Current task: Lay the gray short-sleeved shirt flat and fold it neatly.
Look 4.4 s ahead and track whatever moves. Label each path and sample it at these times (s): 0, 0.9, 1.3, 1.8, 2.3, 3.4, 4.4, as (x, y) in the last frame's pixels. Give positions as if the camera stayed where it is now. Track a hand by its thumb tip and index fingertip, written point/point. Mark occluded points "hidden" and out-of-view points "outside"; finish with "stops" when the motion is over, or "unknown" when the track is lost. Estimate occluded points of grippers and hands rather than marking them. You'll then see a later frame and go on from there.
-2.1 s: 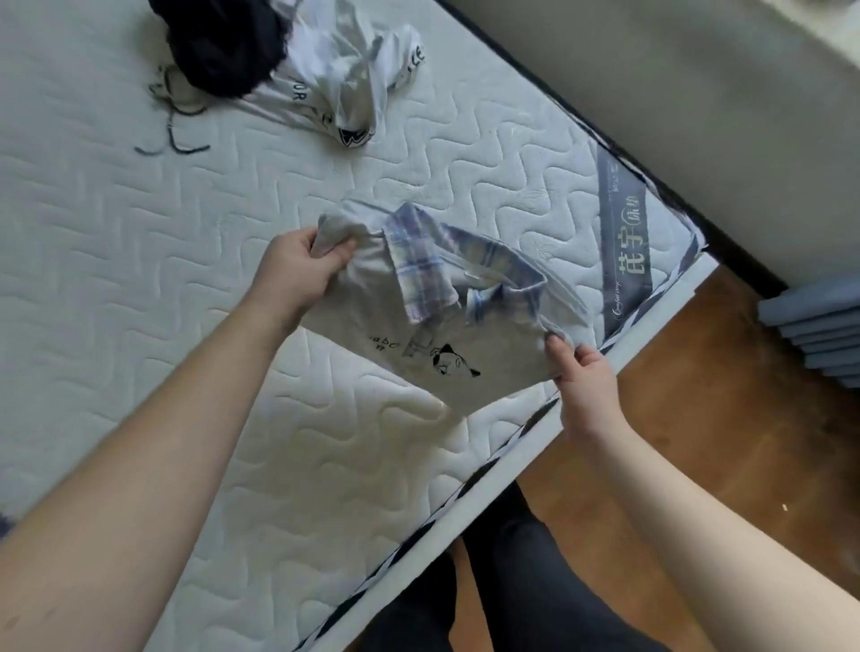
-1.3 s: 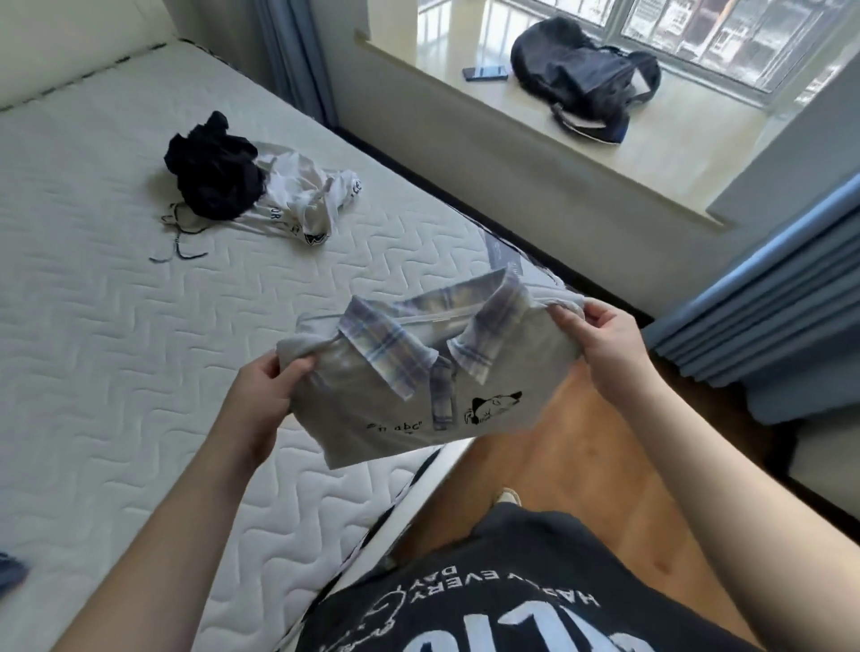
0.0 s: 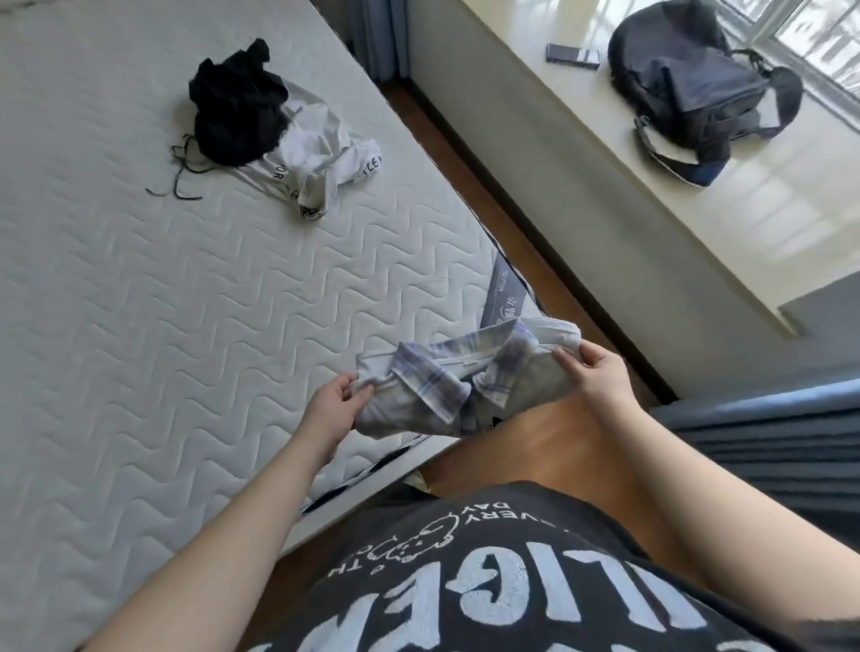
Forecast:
gray short-sleeved shirt with plaid collar: (466, 390) (479, 330) (459, 312) (443, 297) (441, 296) (454, 312) (456, 307)
left hand: (370, 389)/(364, 380) (400, 342)/(393, 340) (380, 303)/(377, 298) (369, 274)/(356, 268) (410, 340)/(402, 344) (386, 336)/(375, 336) (374, 290)/(372, 287)
right hand: (552, 353)/(559, 361) (524, 274)/(530, 273) (482, 238)/(480, 235) (461, 226)/(460, 220) (495, 274)/(508, 286) (510, 282)/(514, 277) (471, 247)/(471, 247)

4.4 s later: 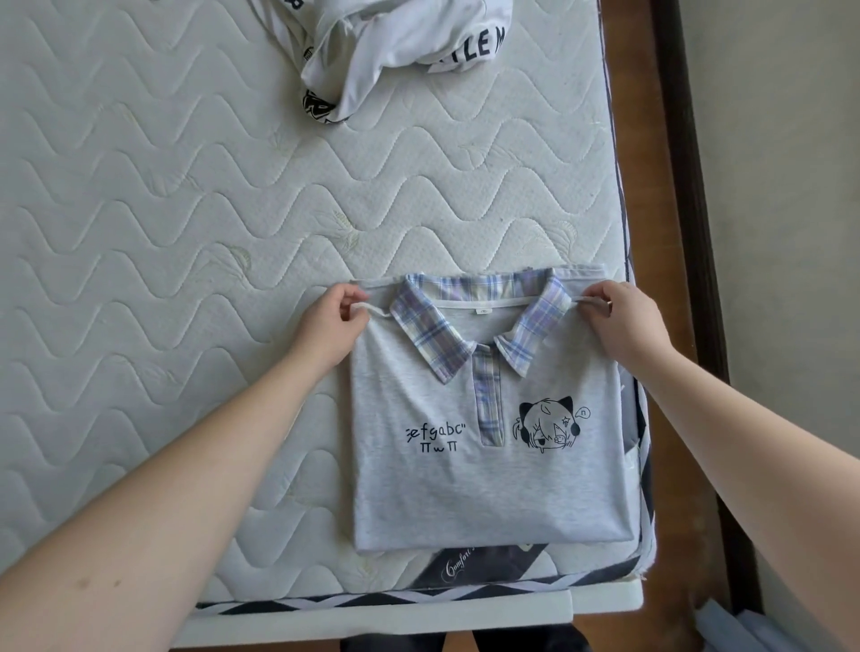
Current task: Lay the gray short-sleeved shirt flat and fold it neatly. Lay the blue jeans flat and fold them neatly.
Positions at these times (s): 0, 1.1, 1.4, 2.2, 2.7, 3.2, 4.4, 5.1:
gray short-sleeved shirt with plaid collar: (490, 414) (491, 413) (492, 434) (492, 434) (492, 434) (492, 434) (492, 434) hidden
left hand: (366, 310)/(366, 301) (404, 298)/(401, 289) (401, 286)/(395, 265) outside unknown
right hand: (582, 304)/(583, 298) (543, 294)/(547, 289) (561, 294)/(569, 276) outside/(822, 647) unknown

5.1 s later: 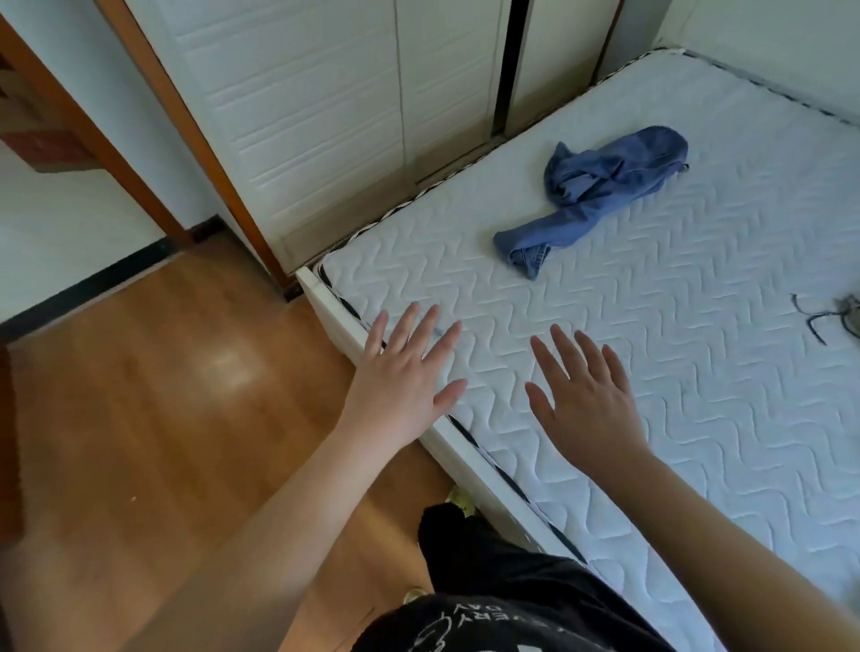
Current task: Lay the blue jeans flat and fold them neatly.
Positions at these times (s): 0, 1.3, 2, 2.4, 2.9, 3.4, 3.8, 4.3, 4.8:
blue jeans: (601, 184) (601, 184) (601, 184) (601, 184) (576, 209) (564, 241) (554, 254) (541, 261) (545, 272)
left hand: (463, 378)/(453, 322) (481, 175)/(499, 161) (495, 252)/(517, 226) (503, 266)/(521, 237) (501, 280)/(519, 269) (469, 334)/(489, 331) (446, 336)/(466, 338) (470, 282)/(484, 289) (507, 305)/(509, 307)
right hand: (531, 383)/(540, 336) (504, 210)/(531, 192) (528, 255)/(551, 239) (519, 265)/(535, 252) (517, 292)/(526, 280) (525, 323)/(523, 319) (512, 307)/(511, 303) (464, 343)/(458, 339) (542, 301)/(545, 311)

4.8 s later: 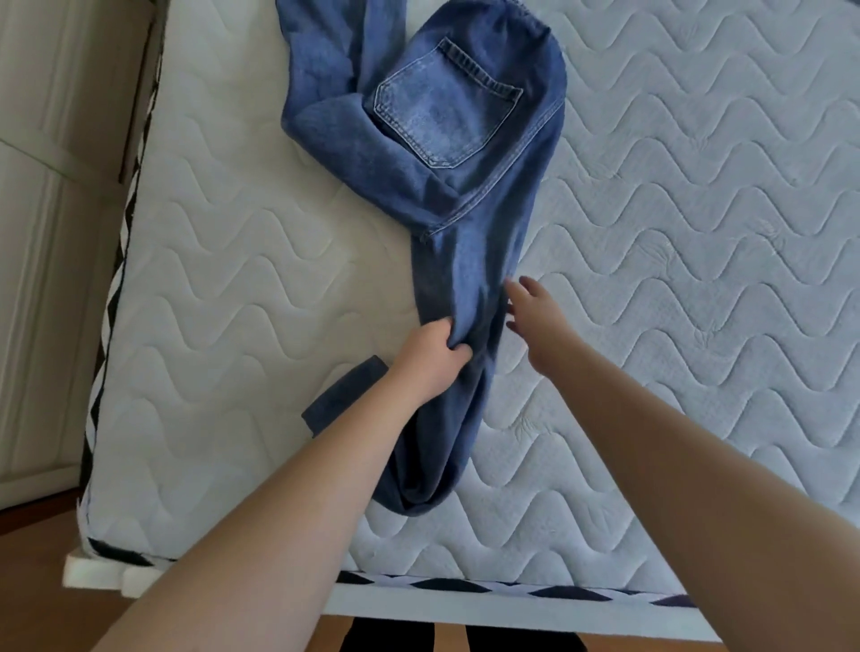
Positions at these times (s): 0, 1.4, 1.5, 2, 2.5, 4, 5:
blue jeans: (450, 208) (581, 383) (573, 381) (538, 375) (520, 373) (511, 575) hidden
left hand: (460, 347)/(464, 343) (733, 331)/(763, 302) (753, 328)/(753, 306) (598, 288)/(594, 279) (587, 249)/(609, 209) (380, 424)/(342, 340) unknown
right hand: (503, 282)/(509, 282) (713, 419)/(716, 399) (725, 396)/(722, 373) (651, 332)/(667, 317) (649, 354)/(659, 318) outside unknown

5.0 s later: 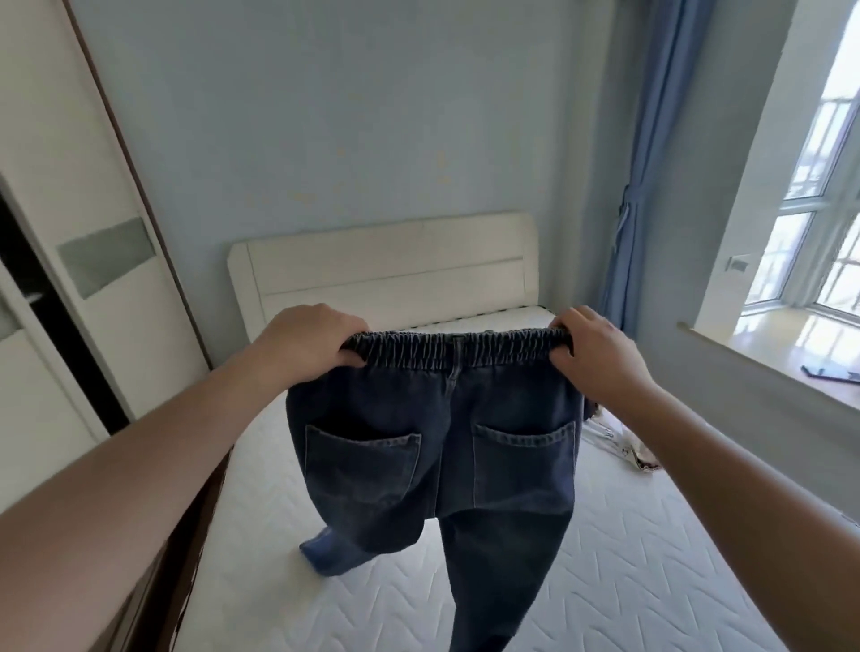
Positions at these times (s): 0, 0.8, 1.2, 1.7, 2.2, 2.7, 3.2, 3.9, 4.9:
blue jeans: (443, 477) (539, 345) (535, 390) (523, 548) (517, 592) (535, 587) (554, 591) (573, 536) (548, 514)
left hand: (368, 358)/(367, 334) (436, 212)/(428, 182) (453, 267)/(458, 253) (453, 417)/(462, 410) (433, 456)/(441, 444) (447, 467)/(453, 455) (462, 487)/(470, 472) (523, 415)/(496, 387) (508, 424)/(491, 400)
right hand: (559, 346)/(553, 328) (637, 189)/(623, 173) (620, 267)/(620, 252) (573, 444)/(551, 421) (518, 514)/(492, 455) (539, 503)/(526, 467) (567, 527)/(554, 506) (546, 435)/(540, 427) (576, 443)/(553, 384)

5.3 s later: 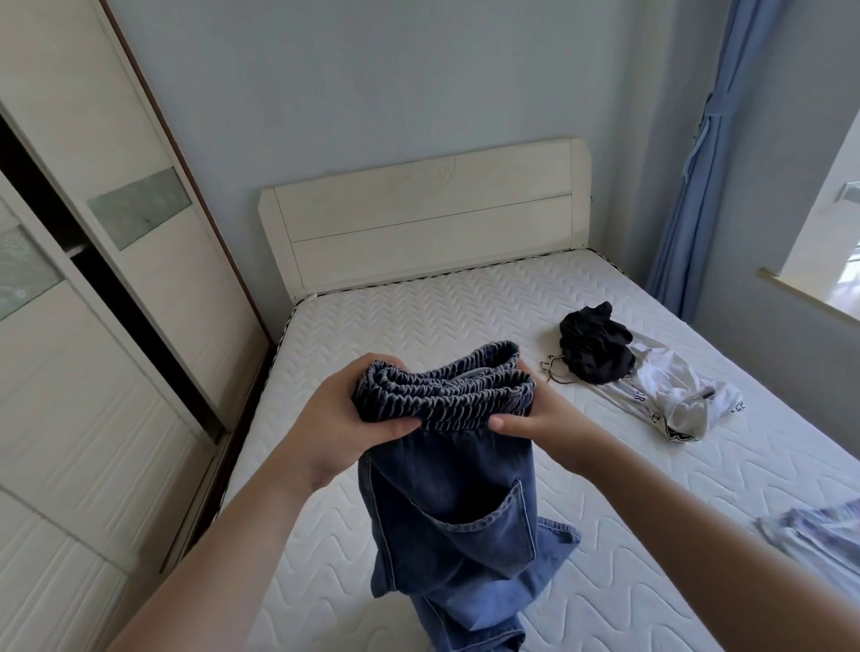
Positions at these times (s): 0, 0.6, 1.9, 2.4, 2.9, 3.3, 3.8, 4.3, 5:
blue jeans: (457, 511) (466, 494) (481, 424) (470, 493) (408, 541) (434, 525) (432, 504) (412, 528) (398, 527)
left hand: (421, 425)/(408, 379) (417, 437)/(406, 322) (315, 293)/(308, 230) (334, 318)/(350, 295) (364, 383)/(402, 428) (349, 407)/(382, 412) (408, 392)/(384, 348) (373, 429)/(375, 393) (331, 443)/(336, 400)
right hand: (478, 427)/(479, 358) (475, 387)/(484, 376) (550, 391)/(575, 392) (532, 490)/(530, 481) (441, 448)/(442, 390) (438, 390)/(433, 364) (432, 380)/(441, 355) (504, 475)/(487, 490) (496, 521)/(475, 550)

